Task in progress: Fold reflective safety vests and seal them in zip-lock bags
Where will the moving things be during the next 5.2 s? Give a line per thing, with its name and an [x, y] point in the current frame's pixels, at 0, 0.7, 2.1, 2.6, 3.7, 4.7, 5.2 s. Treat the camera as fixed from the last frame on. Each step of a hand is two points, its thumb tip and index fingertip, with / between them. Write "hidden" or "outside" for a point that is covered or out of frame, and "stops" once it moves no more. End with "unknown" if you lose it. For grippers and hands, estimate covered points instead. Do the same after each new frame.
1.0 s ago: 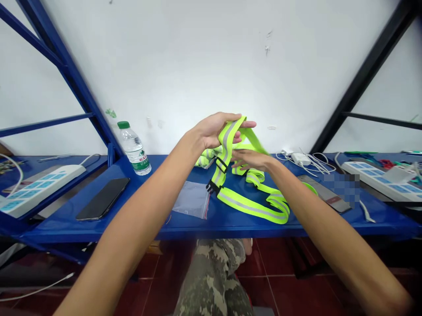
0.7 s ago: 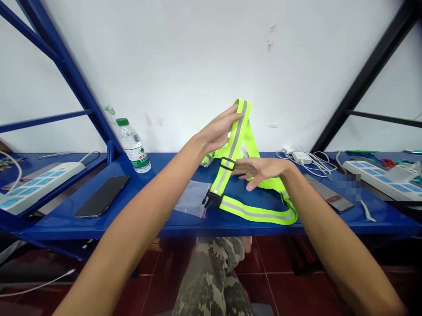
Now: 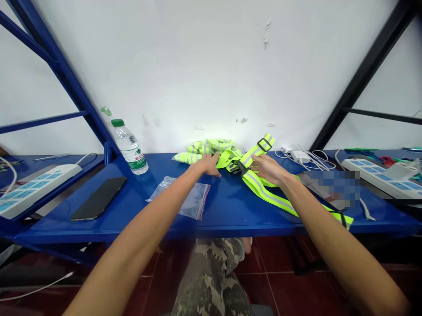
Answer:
neon yellow reflective strap vest: [260, 174] [236, 168] [222, 165] [222, 162] [224, 141] [231, 175] [231, 178]
left hand: [220, 175]/[220, 162] [216, 117]/[215, 119] [208, 132]/[202, 124] [211, 127]/[210, 131] [188, 97]/[193, 112] [224, 164]/[219, 166] [226, 167]/[223, 167]
right hand: [248, 156]/[248, 159] [242, 152]/[242, 149] [233, 155]/[230, 152] [231, 156]/[231, 151] [307, 106]/[294, 111] [241, 154]/[241, 158] [237, 160]/[237, 164]

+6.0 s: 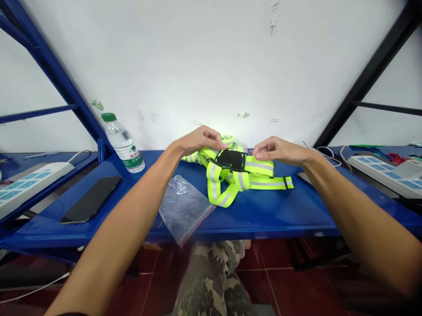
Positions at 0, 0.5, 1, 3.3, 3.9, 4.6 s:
neon yellow reflective strap vest: [236, 173] [231, 182] [241, 177] [244, 161] [249, 160] [244, 162]
left hand: [225, 149]/[216, 149] [207, 169]/[202, 166] [201, 163]/[189, 161] [228, 159]/[229, 160] [225, 153]/[224, 157] [219, 152]/[216, 159]
right hand: [256, 157]/[257, 155] [262, 192]/[273, 188] [282, 171]/[286, 174] [317, 107]/[324, 116] [305, 121]/[320, 128] [307, 143]/[303, 137]

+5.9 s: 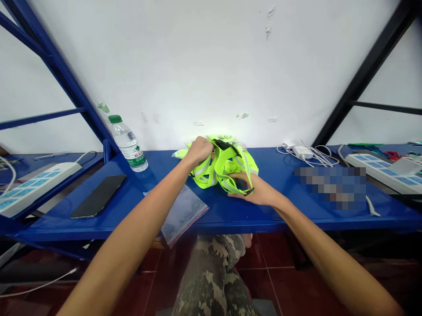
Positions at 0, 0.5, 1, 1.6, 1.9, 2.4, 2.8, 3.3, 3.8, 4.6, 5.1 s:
neon yellow reflective strap vest: [226, 165] [228, 155] [230, 171] [233, 170] [235, 170] [240, 172] [236, 175] [235, 174] [247, 73] [238, 172] [238, 173]
left hand: [214, 150]/[214, 155] [205, 152]/[203, 157] [210, 155]/[208, 162] [211, 157]/[211, 164] [211, 158]/[211, 165] [212, 160]/[208, 167] [211, 163]/[206, 168] [213, 166]/[207, 169] [204, 75]/[210, 77] [219, 196]/[217, 182] [252, 201]/[249, 184]
right hand: [230, 196]/[227, 185] [279, 156]/[284, 158] [263, 179]/[255, 168] [264, 161]/[263, 160] [270, 155]/[274, 156] [286, 154]/[285, 142] [282, 154]/[277, 153] [251, 161]/[253, 164] [320, 70]/[313, 42] [262, 185]/[258, 182] [262, 193]/[261, 190]

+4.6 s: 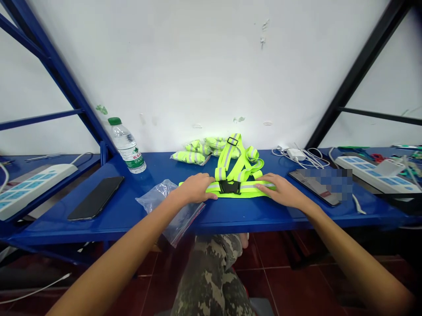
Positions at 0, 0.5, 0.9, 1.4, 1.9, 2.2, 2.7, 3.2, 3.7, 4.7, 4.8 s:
left hand: [217, 197]/[215, 183] [249, 201]/[245, 185] [247, 199]/[247, 189] [245, 200]/[246, 192] [238, 188]/[239, 190] [233, 187]/[232, 185] [235, 192]/[237, 193] [230, 192]/[233, 194] [209, 200]/[197, 173] [243, 187]/[247, 179] [247, 191]/[247, 180]
right hand: [258, 186]/[254, 183] [258, 193]/[257, 191] [275, 201]/[271, 193] [268, 192]/[272, 184] [244, 187]/[240, 183] [236, 191]/[233, 186] [240, 197]/[233, 191] [235, 198]/[233, 192] [241, 195]/[240, 189] [245, 196]/[242, 196] [252, 189]/[250, 189]

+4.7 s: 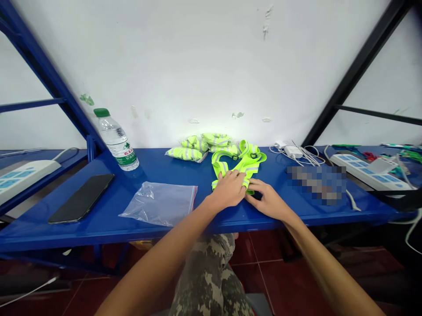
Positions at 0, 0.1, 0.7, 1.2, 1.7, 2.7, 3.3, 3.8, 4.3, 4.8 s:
neon yellow reflective strap vest: [238, 168] [237, 168] [238, 168] [237, 166] [225, 167] [228, 171] stops
left hand: [243, 185]/[246, 177] [246, 190]/[246, 178] [250, 195]/[256, 187] [253, 204]/[257, 195] [246, 192]/[249, 180] [246, 188]/[244, 176] [233, 201]/[233, 191] [237, 197]/[233, 187] [235, 190]/[232, 188] [237, 190]/[229, 186]
right hand: [244, 194]/[241, 195] [252, 187]/[250, 187] [255, 165]/[260, 160] [243, 140]/[245, 137] [239, 154]/[239, 151] [247, 191]/[239, 191] [243, 206]/[237, 198] [244, 200]/[236, 193] [238, 204]/[234, 190] [240, 197]/[233, 189]

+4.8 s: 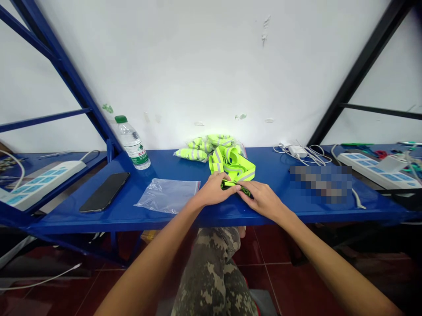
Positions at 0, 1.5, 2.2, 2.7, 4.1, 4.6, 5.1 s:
neon yellow reflective strap vest: [232, 169] [232, 171] [228, 171] [225, 168] [236, 173] [234, 173] [232, 178]
left hand: [238, 186]/[231, 182] [232, 174]/[231, 173] [233, 175]/[232, 173] [234, 176]/[236, 180] [234, 167]/[231, 175] [230, 170]/[228, 175] [232, 173]/[232, 172]
right hand: [240, 192]/[235, 185] [239, 170]/[236, 168] [236, 170]/[237, 179] [235, 184]/[234, 183] [238, 177]/[242, 186] [243, 175]/[240, 181] [240, 177]/[237, 170]

